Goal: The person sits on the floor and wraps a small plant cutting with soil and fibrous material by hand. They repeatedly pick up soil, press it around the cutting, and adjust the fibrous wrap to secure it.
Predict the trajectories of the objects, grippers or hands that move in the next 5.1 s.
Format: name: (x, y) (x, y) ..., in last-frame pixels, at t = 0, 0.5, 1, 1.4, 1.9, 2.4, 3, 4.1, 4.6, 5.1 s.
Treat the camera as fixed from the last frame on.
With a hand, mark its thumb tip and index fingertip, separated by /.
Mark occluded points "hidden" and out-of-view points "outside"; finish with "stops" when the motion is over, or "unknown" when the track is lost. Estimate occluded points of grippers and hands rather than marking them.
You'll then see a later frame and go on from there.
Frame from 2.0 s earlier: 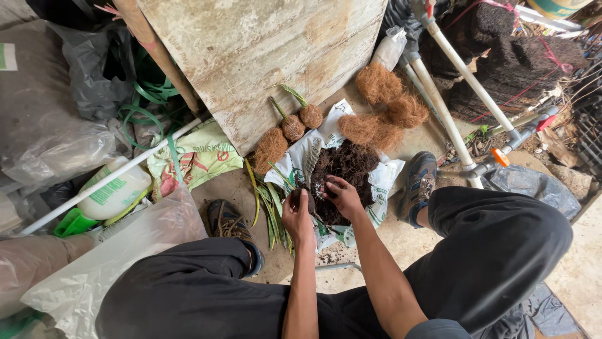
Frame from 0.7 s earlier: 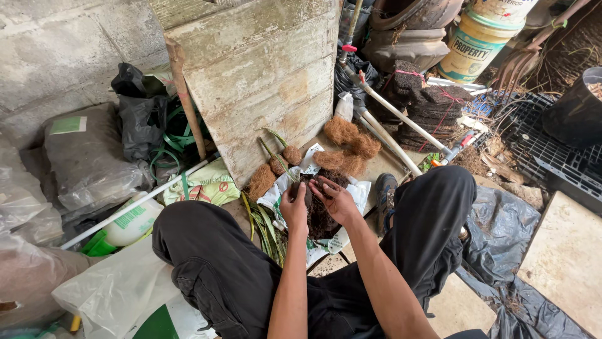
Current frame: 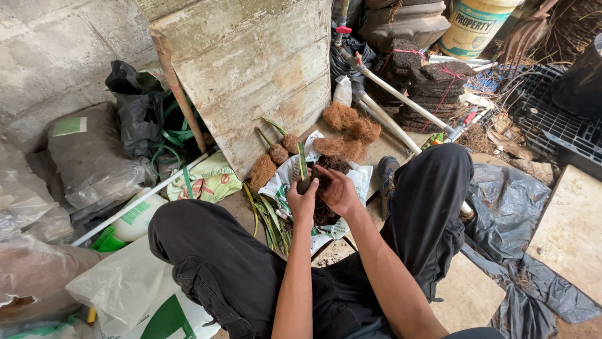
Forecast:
soil ball with green leaf cutting: (304, 185) (307, 187) (302, 189) (299, 185) (306, 186) (309, 182) (320, 181) (315, 186) (317, 189) (320, 190)
left hand: (317, 179)/(310, 174) (322, 179)/(312, 180) (321, 181)/(312, 181) (314, 177)/(305, 179) (297, 178)/(295, 174) (307, 177)/(303, 173) (307, 179)/(309, 169) (288, 185)/(305, 182) (296, 186)/(309, 182) (292, 183)/(316, 175)
right hand: (332, 168)/(317, 167) (335, 168)/(323, 168) (329, 167)/(320, 170) (328, 169)/(315, 164) (324, 174)/(320, 163) (336, 164)/(320, 161) (331, 162)/(317, 166) (303, 184)/(306, 183) (308, 179)/(309, 182) (313, 179)/(317, 176)

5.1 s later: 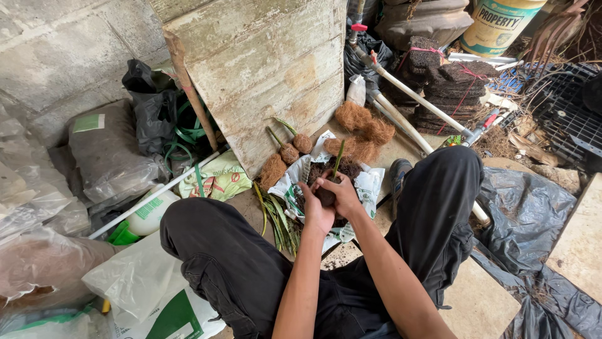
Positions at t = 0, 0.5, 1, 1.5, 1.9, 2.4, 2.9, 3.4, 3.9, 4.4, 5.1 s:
left hand: (298, 184)/(324, 176) (320, 177)/(311, 169) (322, 179)/(325, 173) (311, 178)/(314, 176) (314, 176)/(315, 181) (311, 177)/(313, 177) (306, 178)/(308, 174) (330, 179)/(323, 173) (346, 186)/(331, 169) (341, 185)/(325, 169) (336, 182)/(334, 183)
right hand: (320, 181)/(324, 178) (329, 173)/(320, 166) (329, 170)/(326, 174) (330, 172)/(315, 170) (323, 173)/(308, 174) (320, 175)/(305, 175) (321, 178)/(307, 171) (331, 167)/(321, 176) (337, 166)/(335, 173) (337, 167)/(326, 174) (327, 171)/(330, 179)

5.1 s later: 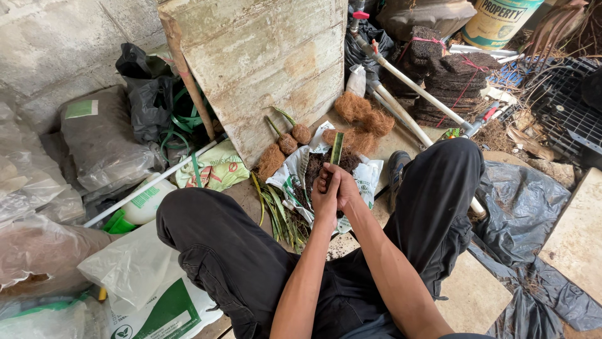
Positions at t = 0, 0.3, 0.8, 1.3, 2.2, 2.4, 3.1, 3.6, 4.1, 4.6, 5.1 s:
left hand: (336, 174)/(333, 175) (318, 173)/(322, 168) (339, 175)/(333, 175) (346, 181)/(330, 170) (353, 187)/(332, 169) (349, 184)/(332, 166) (347, 186)/(331, 167) (346, 187)/(331, 167) (346, 184)/(326, 166) (331, 175)/(326, 165) (339, 176)/(328, 171)
right hand: (326, 163)/(329, 171) (334, 162)/(324, 163) (331, 166)/(331, 171) (339, 161)/(331, 166) (336, 162)/(334, 168) (337, 160)/(332, 164) (333, 163)/(330, 164) (335, 164)/(333, 168) (333, 163)/(330, 170) (337, 161)/(328, 163) (333, 159)/(328, 165)

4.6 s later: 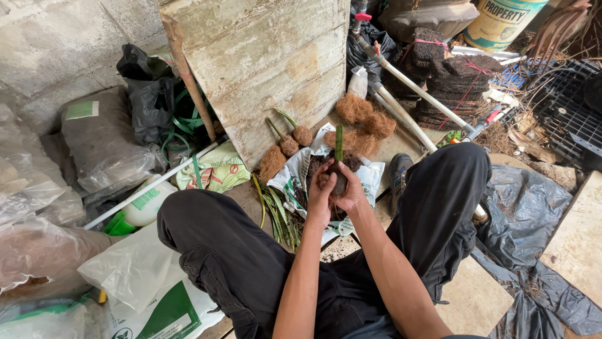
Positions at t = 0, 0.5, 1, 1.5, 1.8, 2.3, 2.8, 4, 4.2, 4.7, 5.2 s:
left hand: (334, 176)/(329, 165) (342, 177)/(330, 171) (355, 190)/(331, 167) (346, 184)/(328, 164) (354, 189)/(334, 168) (341, 183)/(334, 171) (316, 171)/(327, 167) (320, 171)/(324, 167) (317, 170)/(324, 167) (315, 172)/(322, 168) (345, 177)/(334, 169)
right hand: (340, 162)/(331, 163) (336, 159)/(331, 165) (343, 163)/(334, 170) (340, 163)/(327, 164) (340, 160)/(333, 172) (343, 164)/(327, 159) (342, 166)/(323, 160) (333, 168)/(319, 162) (334, 167)/(320, 161) (329, 176)/(319, 163) (338, 162)/(337, 173)

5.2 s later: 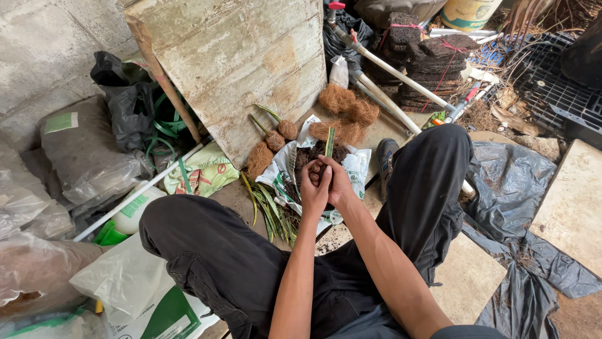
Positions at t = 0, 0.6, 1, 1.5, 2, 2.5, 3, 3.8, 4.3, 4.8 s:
soil ball with green leaf cutting: (324, 174) (323, 174) (325, 174) (323, 172) (325, 174) (312, 168) (313, 167) (316, 168) (324, 176) (323, 173)
left hand: (329, 168)/(318, 161) (314, 165)/(312, 158) (342, 175)/(311, 160) (336, 174)/(316, 164) (328, 171)/(320, 162) (295, 165)/(307, 158) (300, 168)/(305, 160) (303, 167)/(306, 162) (320, 170)/(315, 161) (329, 170)/(320, 158)
right hand: (321, 153)/(321, 164) (322, 153)/(316, 158) (321, 159)/(307, 153) (325, 156)/(305, 152) (321, 159)/(320, 166) (316, 165)/(307, 150) (311, 172)/(309, 145) (312, 174)/(309, 148) (324, 156)/(315, 157) (322, 159)/(319, 165)

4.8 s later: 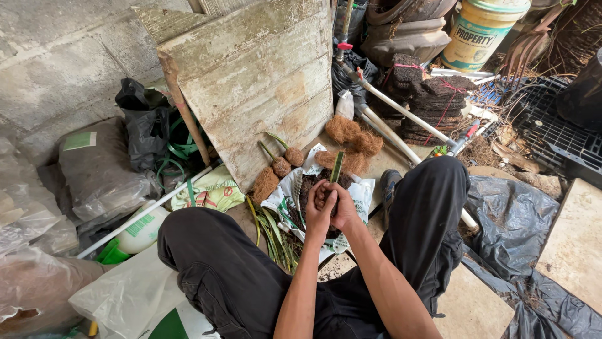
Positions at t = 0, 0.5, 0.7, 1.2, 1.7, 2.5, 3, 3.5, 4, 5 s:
soil ball with green leaf cutting: (328, 196) (329, 196) (332, 195) (325, 193) (330, 200) (325, 201) (320, 198) (328, 200) (320, 202) (291, 207)
left hand: (334, 193)/(326, 181) (345, 201)/(322, 180) (346, 200)/(323, 181) (343, 201)/(319, 178) (346, 208)/(323, 188) (341, 206)/(317, 187) (309, 192)/(315, 188) (346, 207)/(323, 190) (301, 192)/(302, 193) (294, 201)/(297, 205)
right hand: (327, 183)/(325, 189) (331, 175)/(323, 183) (332, 177)/(327, 185) (329, 178)/(319, 177) (327, 181)/(326, 190) (322, 188)/(320, 193) (324, 185)/(316, 186) (325, 184)/(323, 191) (320, 189)/(314, 190) (334, 187)/(324, 191)

